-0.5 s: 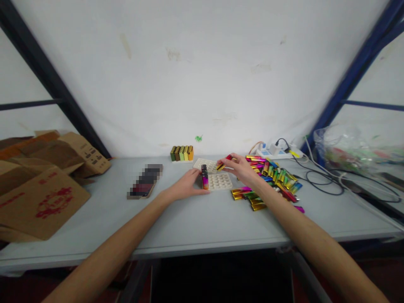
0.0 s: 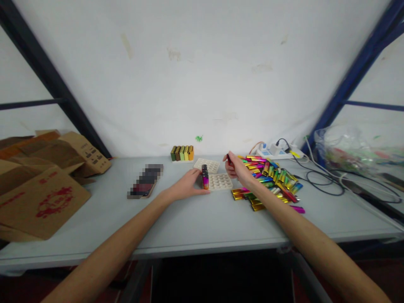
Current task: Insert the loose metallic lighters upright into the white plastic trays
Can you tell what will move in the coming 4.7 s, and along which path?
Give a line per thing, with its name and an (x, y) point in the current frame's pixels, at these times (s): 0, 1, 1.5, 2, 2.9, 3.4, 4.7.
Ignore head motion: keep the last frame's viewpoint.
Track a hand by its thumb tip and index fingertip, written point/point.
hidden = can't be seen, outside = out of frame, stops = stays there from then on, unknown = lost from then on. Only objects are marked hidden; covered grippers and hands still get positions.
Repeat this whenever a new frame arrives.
red and gold lighter: (229, 161) (222, 170) (214, 172) (211, 173) (209, 172) stops
green and gold lighter: hidden (239, 161) (239, 161) (237, 162) (234, 163) (226, 164) (227, 167)
right hand: (227, 152)/(226, 162) (216, 165)/(216, 171) (211, 175)/(213, 175) (223, 167)/(221, 166) (235, 164)/(232, 162) (218, 167)/(222, 169) (218, 164)/(227, 174)

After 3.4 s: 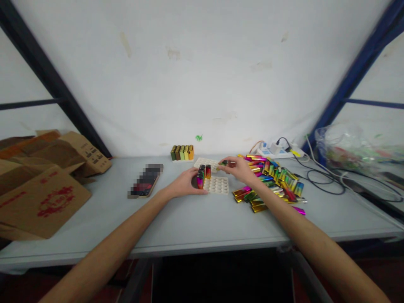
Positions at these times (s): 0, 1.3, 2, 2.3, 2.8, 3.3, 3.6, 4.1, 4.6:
green and gold lighter: (226, 163) (227, 166) (216, 173) (211, 174) (209, 173) stops
blue and gold lighter: hidden hidden hidden hidden hidden hidden hidden (246, 167) (232, 160)
right hand: (218, 166)/(222, 169) (218, 163)/(227, 173) (213, 167)/(218, 174) (211, 171)/(214, 174) (210, 174)/(212, 174) (209, 174)/(212, 174) (207, 178)/(213, 176) (243, 174)/(241, 172) (230, 162)/(228, 160)

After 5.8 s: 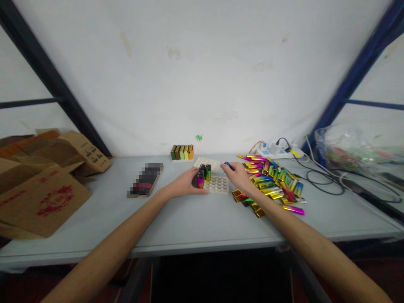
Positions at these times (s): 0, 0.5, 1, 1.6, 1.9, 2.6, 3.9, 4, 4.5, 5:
blue and gold lighter: (229, 167) (227, 166) (220, 172) (211, 176) (208, 175) stops
red and gold lighter: hidden hidden hidden hidden hidden (246, 168) (222, 160) (223, 162) (227, 168) (225, 168)
right hand: (221, 164)/(230, 173) (218, 163)/(224, 170) (213, 170)/(214, 173) (212, 173)/(211, 172) (208, 175)/(211, 174) (245, 174)/(244, 170) (221, 159)/(217, 161) (221, 158)/(221, 167) (221, 167)/(227, 174) (215, 166)/(224, 174)

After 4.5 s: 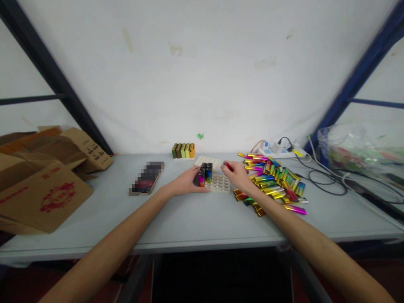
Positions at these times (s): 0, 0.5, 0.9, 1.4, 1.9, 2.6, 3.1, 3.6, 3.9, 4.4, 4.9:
red and gold lighter: (228, 167) (226, 166) (220, 170) (212, 176) (209, 178) stops
red and gold lighter: hidden hidden hidden hidden hidden (234, 166) (226, 160) (225, 161) (226, 166) (227, 168) (221, 171)
right hand: (222, 166)/(228, 173) (216, 164)/(225, 173) (214, 168)/(218, 171) (211, 173)/(211, 171) (208, 179)/(210, 173) (232, 167)/(230, 166) (223, 162)/(225, 157) (221, 160)/(222, 162) (224, 156)/(226, 172) (224, 158)/(227, 172) (215, 166)/(221, 174)

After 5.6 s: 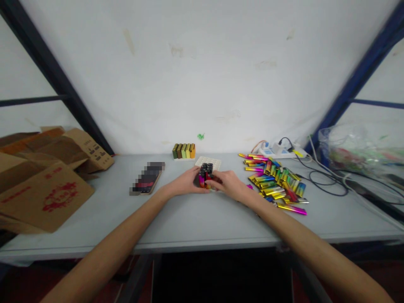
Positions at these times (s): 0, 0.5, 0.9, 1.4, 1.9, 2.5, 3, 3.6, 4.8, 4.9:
magenta and gold lighter: hidden hidden (249, 166) (231, 160) (224, 167) (224, 162) (228, 169) (223, 172) (216, 171) (216, 171)
right hand: (207, 183)/(211, 183) (228, 161)/(231, 165) (249, 170)/(248, 170) (228, 162)/(224, 158) (221, 167)/(225, 169) (223, 159)/(220, 165) (225, 163)/(230, 173) (219, 163)/(218, 171) (253, 163)/(248, 161) unknown

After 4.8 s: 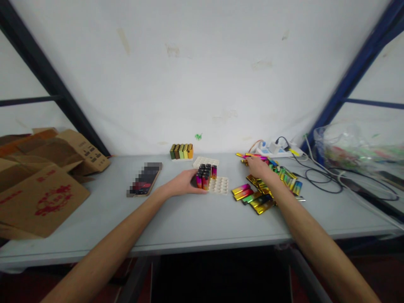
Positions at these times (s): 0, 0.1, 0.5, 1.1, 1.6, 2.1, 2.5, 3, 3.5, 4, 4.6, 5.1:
blue and gold lighter: (246, 162) (244, 163) (236, 163) (226, 161) (225, 161) (226, 168) (225, 165) (218, 170) (215, 173) stops
pink and gold lighter: hidden hidden hidden hidden hidden hidden hidden (244, 157) (244, 157) (244, 157) (241, 159) (231, 154)

